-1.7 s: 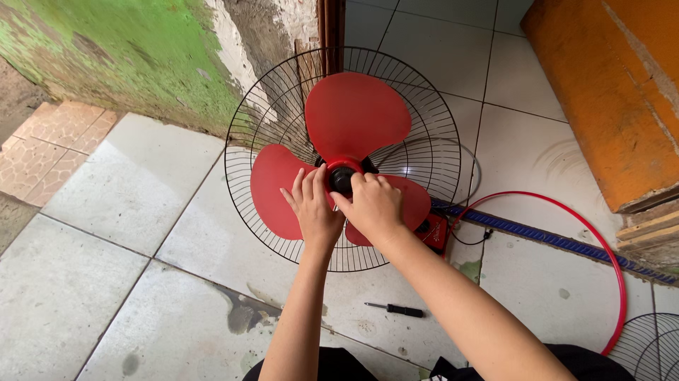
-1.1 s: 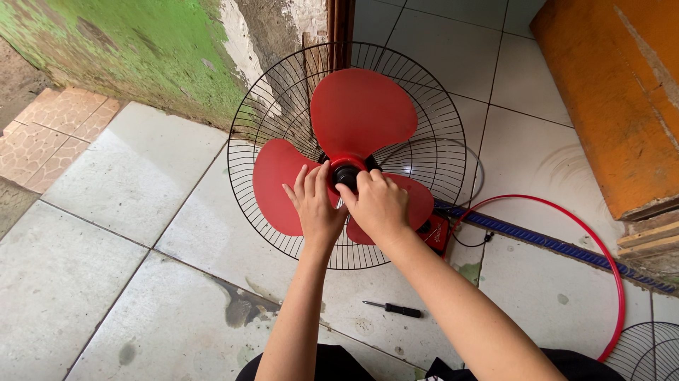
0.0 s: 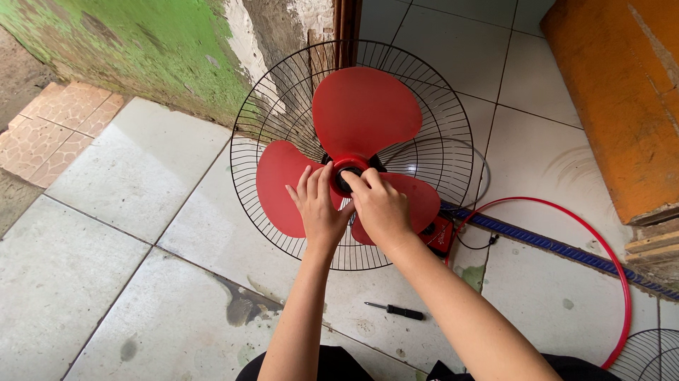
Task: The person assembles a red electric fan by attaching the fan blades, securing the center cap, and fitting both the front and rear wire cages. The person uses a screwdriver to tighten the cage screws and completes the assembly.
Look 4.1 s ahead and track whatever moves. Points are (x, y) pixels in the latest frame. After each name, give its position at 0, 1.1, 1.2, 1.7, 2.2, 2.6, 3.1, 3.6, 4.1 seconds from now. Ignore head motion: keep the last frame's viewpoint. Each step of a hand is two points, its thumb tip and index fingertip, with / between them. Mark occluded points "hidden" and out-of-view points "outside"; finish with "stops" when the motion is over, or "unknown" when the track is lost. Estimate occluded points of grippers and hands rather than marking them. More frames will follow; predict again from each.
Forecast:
black round blade cap: (348, 180) (453, 192) (488, 201) (548, 279) (540, 285) (540, 287) (540, 287) (540, 287) (534, 280)
red plastic rim ring: (538, 287) (538, 287) (538, 287) (538, 287) (538, 287) (538, 287) (538, 287) (529, 266) (543, 278)
left hand: (354, 200)/(330, 164) (427, 213)/(414, 170) (463, 222)/(459, 182) (529, 286)/(535, 258) (506, 294)/(507, 289) (502, 287)/(496, 280) (436, 291)/(418, 266) (438, 286)/(422, 273) (459, 286)/(455, 272)
right hand: (349, 189)/(349, 172) (447, 205)/(462, 182) (480, 214)/(497, 192) (547, 288)/(555, 274) (537, 296)/(550, 276) (576, 304)/(587, 287) (553, 357)/(549, 359) (545, 325)/(548, 313) (538, 289)/(543, 273)

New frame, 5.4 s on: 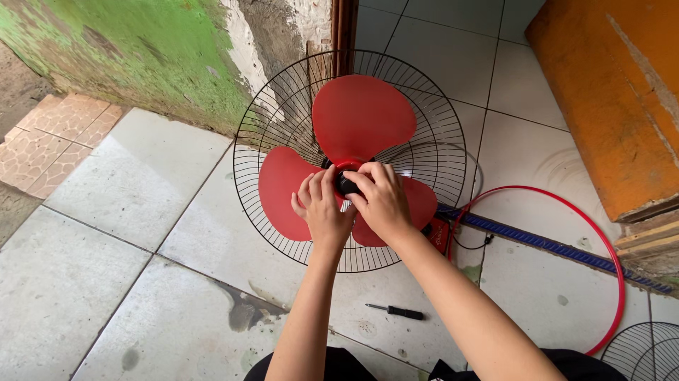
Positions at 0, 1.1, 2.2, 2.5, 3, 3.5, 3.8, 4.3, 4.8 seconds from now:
left hand: (355, 202)/(332, 167) (347, 200)/(332, 168) (344, 200)/(331, 169) (346, 200)/(332, 170) (348, 201)/(332, 171) (349, 204)/(332, 171) (349, 203)/(331, 171) (347, 204)/(329, 171) (368, 207)/(329, 170)
right hand: (350, 196)/(347, 174) (350, 194)/(336, 168) (344, 201)/(360, 163) (346, 197)/(361, 163) (356, 194)/(347, 160) (360, 199)/(355, 162) (355, 196)/(348, 165) (360, 196)/(344, 167) (383, 196)/(379, 170)

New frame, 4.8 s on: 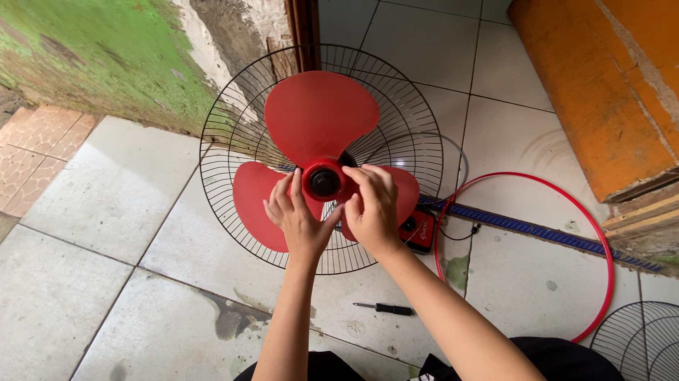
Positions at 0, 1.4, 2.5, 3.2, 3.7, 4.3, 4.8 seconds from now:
red plastic rim ring: (524, 260) (487, 262) (541, 231) (410, 202) (335, 184) (328, 172) (329, 174)
left hand: (342, 206)/(299, 172) (461, 201)/(459, 184) (503, 148)/(515, 143) (307, 110)/(316, 89) (208, 117)/(211, 104) (212, 122)/(211, 110) (215, 125)/(215, 113)
right hand: (355, 195)/(348, 169) (558, 224)/(570, 209) (652, 180)/(655, 172) (513, 89)/(512, 79) (389, 52)/(383, 47) (374, 54)/(369, 49) (374, 63)/(369, 55)

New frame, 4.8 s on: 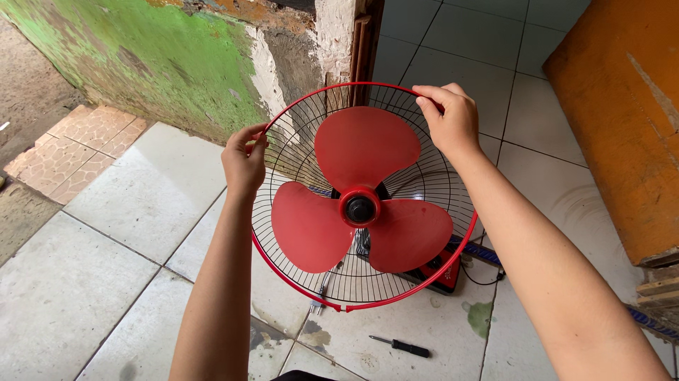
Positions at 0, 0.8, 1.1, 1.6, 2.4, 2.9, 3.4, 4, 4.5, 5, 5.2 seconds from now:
red plastic rim ring: (364, 195) (361, 192) (356, 189) (352, 188) (353, 174) (353, 171) (359, 167) (362, 170) (341, 175) stops
left hand: (264, 136)/(266, 126) (251, 183)/(249, 169) (248, 190)/(246, 177) (248, 208)/(244, 196) (276, 261)/(279, 257) (293, 274)/(293, 270) (317, 289)/(320, 282) (318, 292)/(316, 287) (422, 262)/(394, 246) outside outside
right hand: (420, 99)/(417, 91) (467, 145)/(465, 135) (469, 152)/(465, 143) (472, 185)/(468, 169) (468, 221)/(463, 215) (454, 243)/(451, 238) (429, 264)/(432, 258) (429, 271)/(432, 266) (480, 265)/(505, 258) outside outside

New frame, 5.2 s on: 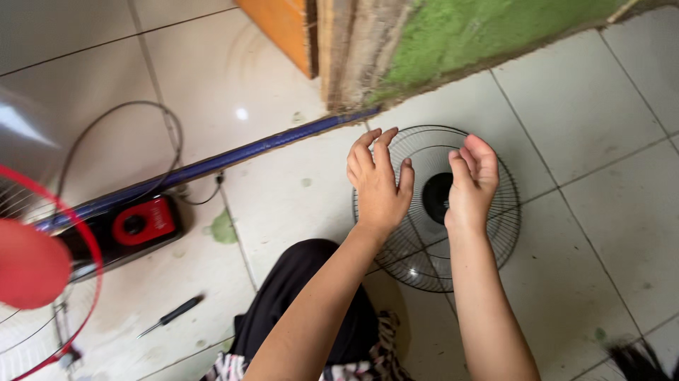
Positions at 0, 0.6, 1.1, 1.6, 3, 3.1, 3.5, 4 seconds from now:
black wire front fan cage: (442, 201) (444, 191) (453, 193) (477, 184) outside outside outside outside
left hand: (407, 165)/(394, 131) (391, 188)/(365, 161) (398, 188)/(370, 165) (418, 188)/(396, 146) outside outside outside outside
right hand: (454, 154)/(470, 138) (505, 209)/(520, 213) (509, 211)/(524, 220) (528, 213)/(529, 211) outside/(1, 175) (1, 238)/(15, 183) (31, 234)/(56, 190) (37, 244)/(64, 200)

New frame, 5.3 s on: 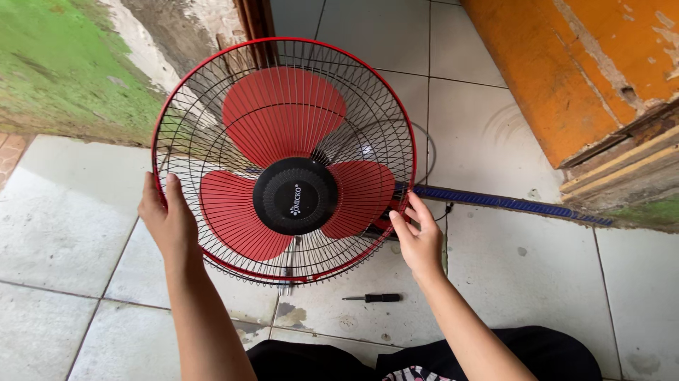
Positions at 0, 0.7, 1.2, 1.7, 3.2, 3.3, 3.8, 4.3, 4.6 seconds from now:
red plastic rim ring: (283, 160) (283, 160) (285, 153) (283, 150) (300, 147) (300, 145) (294, 138) stops
left hand: (172, 177)/(151, 173) (169, 177)/(152, 171) (168, 198)/(159, 177) (173, 187)/(155, 166) (161, 179)/(167, 167) (168, 205)/(170, 188) (211, 249)/(213, 238) stops
right hand: (393, 215)/(409, 194) (392, 210)/(402, 197) (396, 203)/(411, 189) (395, 204)/(407, 188) (399, 207)/(413, 195) (397, 206)/(412, 194) (394, 201)/(409, 190) stops

